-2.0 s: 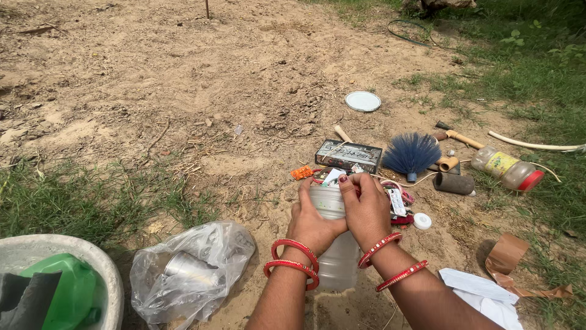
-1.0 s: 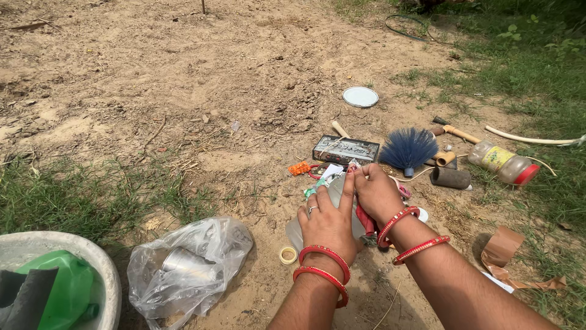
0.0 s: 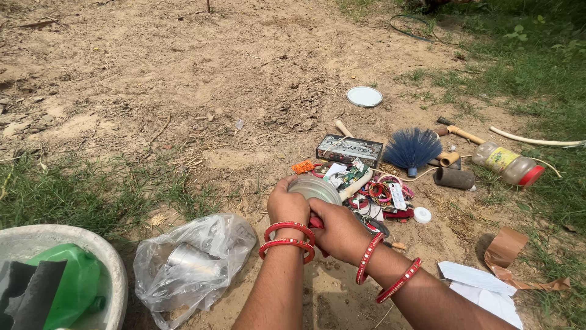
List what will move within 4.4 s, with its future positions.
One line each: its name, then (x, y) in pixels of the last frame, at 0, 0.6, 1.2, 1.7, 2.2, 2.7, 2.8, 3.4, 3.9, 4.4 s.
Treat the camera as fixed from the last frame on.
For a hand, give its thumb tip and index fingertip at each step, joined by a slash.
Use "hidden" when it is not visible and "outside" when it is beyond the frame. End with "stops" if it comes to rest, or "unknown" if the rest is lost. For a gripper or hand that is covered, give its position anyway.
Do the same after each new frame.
translucent plastic jar: (309, 200) (304, 195) (301, 212) (307, 225) (309, 234) (311, 216) (311, 209) (324, 194) (303, 215) (318, 200)
red cloth: (317, 223) hidden hidden (315, 211) hidden hidden hidden hidden (308, 236) (313, 230)
left hand: (292, 201)/(294, 180) (291, 191)/(294, 167) (283, 206)/(300, 182) (291, 212)/(306, 191) (315, 226)/(321, 210) (295, 203)/(315, 187) (292, 201)/(311, 181) (307, 194)/(319, 163) (294, 197)/(315, 180) (298, 197)/(313, 170)
right hand: (309, 231)/(312, 223) (318, 229)/(313, 224) (332, 236)/(315, 236) (315, 220)/(323, 205) (333, 269)/(317, 254) (314, 259)/(312, 259) (303, 256)/(300, 243) (312, 218)/(310, 210) (321, 242)/(312, 241) (309, 231)/(308, 221)

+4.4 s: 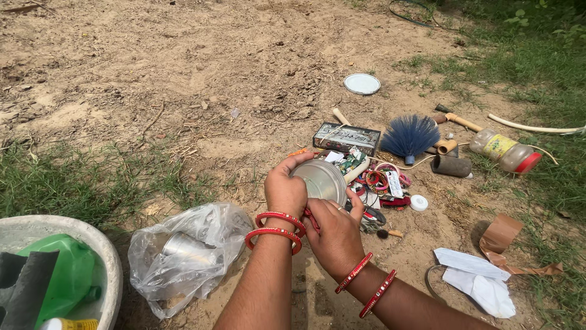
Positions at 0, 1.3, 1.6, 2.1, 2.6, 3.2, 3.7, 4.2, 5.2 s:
translucent plastic jar: (316, 188) (281, 188) (295, 194) (316, 184) (303, 183) (310, 176) (286, 186) (258, 144) (102, 238)
red cloth: (310, 218) (344, 173) (332, 186) (365, 186) (362, 180) (352, 163) (315, 163) (327, 174) (233, 221)
left hand: (296, 184)/(310, 158) (258, 183)/(271, 156) (289, 183)/(310, 168) (286, 162)/(258, 179) (329, 187)/(285, 148) (331, 205)/(304, 155) (329, 213)/(304, 153) (312, 177)/(265, 137) (208, 194)/(181, 169)
right hand: (306, 219)/(306, 208) (346, 191)/(354, 169) (327, 200)/(323, 191) (354, 201)/(355, 192) (362, 203)/(359, 176) (348, 185)/(344, 162) (319, 182)/(317, 164) (330, 174)/(319, 166) (230, 213)/(221, 210)

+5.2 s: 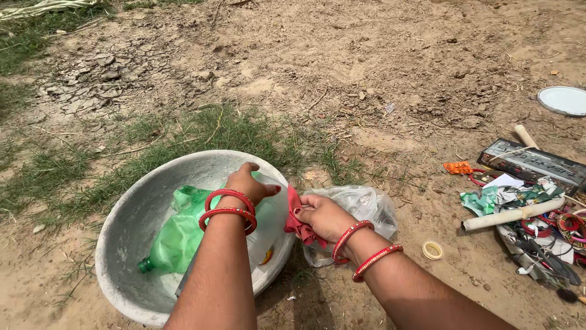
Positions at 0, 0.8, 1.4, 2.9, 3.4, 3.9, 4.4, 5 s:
translucent plastic jar: (262, 209) (173, 240) stops
red cloth: (299, 220) (305, 209) (328, 225) (388, 201) (397, 218) (413, 189) (441, 181) (423, 228)
tangled neckband earphones and wires: (542, 257) (542, 257) hidden (375, 198) (370, 221) (396, 216) (399, 204) (381, 201)
left hand: (277, 193)/(254, 168) (277, 180)/(262, 172) (318, 198)/(312, 195) (371, 198)/(371, 190) (368, 165)/(371, 163) (381, 208)/(374, 201) (359, 200)/(364, 197) (362, 172)/(370, 180)
right hand: (297, 212)/(288, 209) (311, 200)/(303, 196) (330, 218)/(328, 211) (389, 189)/(380, 183) (397, 209)/(399, 207) (422, 178)/(419, 180) (455, 169)/(454, 165) (416, 215)/(411, 195)

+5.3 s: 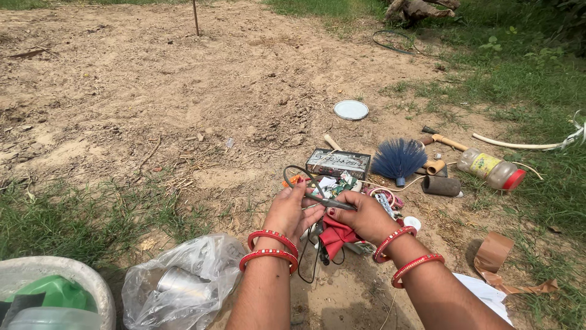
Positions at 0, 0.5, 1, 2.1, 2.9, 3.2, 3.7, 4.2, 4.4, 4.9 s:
red cloth: (336, 235) (344, 225) (354, 241) (377, 209) (334, 243) (344, 239) (347, 233) (332, 230) (347, 218) (373, 208)
tangled neckband earphones and wires: (315, 213) (330, 221) (314, 226) (296, 226) (319, 211) (322, 209) (327, 213) (321, 212) (321, 221) (310, 228)
left hand: (300, 183)/(311, 189) (334, 224)/(338, 221) (301, 197)/(306, 198) (285, 209)/(269, 208) (310, 206)/(289, 200) (303, 210)/(303, 220) (316, 212)/(313, 201) (321, 209)/(316, 202) (316, 216)/(309, 209) (293, 212)/(296, 203)
right hand: (331, 213)/(332, 212) (339, 202)/(334, 201) (340, 222)/(338, 212) (390, 194)/(381, 193) (331, 219)/(332, 219) (339, 215)/(343, 208) (339, 209)/(339, 197) (332, 208)/(327, 209) (351, 197)/(347, 198) (382, 190)/(379, 187)

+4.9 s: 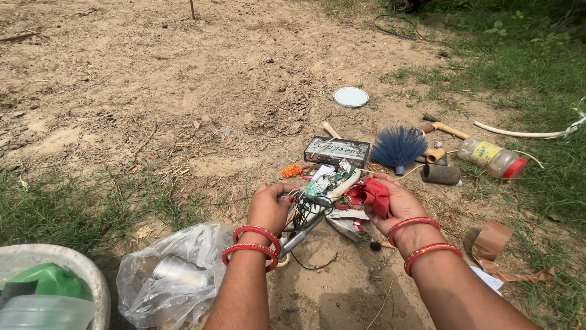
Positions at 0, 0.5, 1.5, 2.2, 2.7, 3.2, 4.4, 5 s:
red cloth: (371, 195) (340, 227) (339, 221) (357, 241) (342, 242) (331, 238) (351, 228) (355, 241)
tangled neckband earphones and wires: (307, 215) (317, 214) (325, 224) (320, 230) (315, 235) (317, 231) (314, 229) (320, 227)
left hand: (290, 200)/(293, 190) (309, 197)/(309, 189) (323, 205)/(319, 199) (313, 205)/(304, 206) (313, 212)/(311, 210) (317, 204)/(319, 204) (312, 209)/(305, 207) (316, 208)/(314, 208)
right hand: (380, 177)/(377, 174) (329, 202)/(336, 198) (336, 190)/(334, 189) (345, 212)/(353, 219) (328, 220)/(339, 209) (329, 209)/(330, 207) (344, 202)/(338, 202) (341, 216)/(338, 222)

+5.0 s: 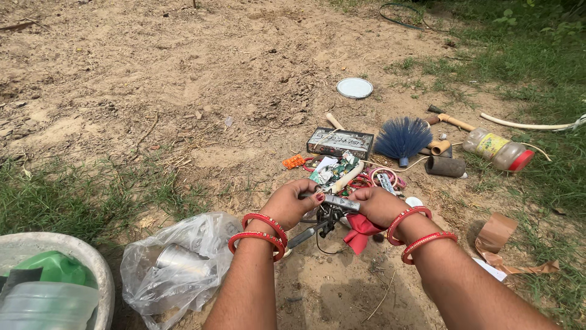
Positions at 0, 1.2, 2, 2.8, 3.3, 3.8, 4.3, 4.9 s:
red cloth: (361, 232) (345, 213) (356, 209) (366, 203) (340, 224) (353, 221) (347, 225) (351, 226)
tangled neckband earphones and wires: (327, 216) (322, 216) (325, 203) (325, 201) (321, 203) (331, 207) (329, 210) (327, 204)
left hand: (323, 197)/(321, 198) (326, 191)/(327, 191) (322, 193)/(317, 179) (306, 186)/(304, 182) (314, 190)/(310, 188) (324, 193)/(323, 183) (330, 196)/(327, 185) (322, 195)/(324, 187)
right hand: (347, 206)/(344, 212) (341, 186)/(337, 178) (351, 185)/(350, 182) (363, 177)/(359, 174) (331, 196)/(335, 193) (348, 193)/(346, 193) (338, 201)/(336, 195) (341, 199)/(343, 198)

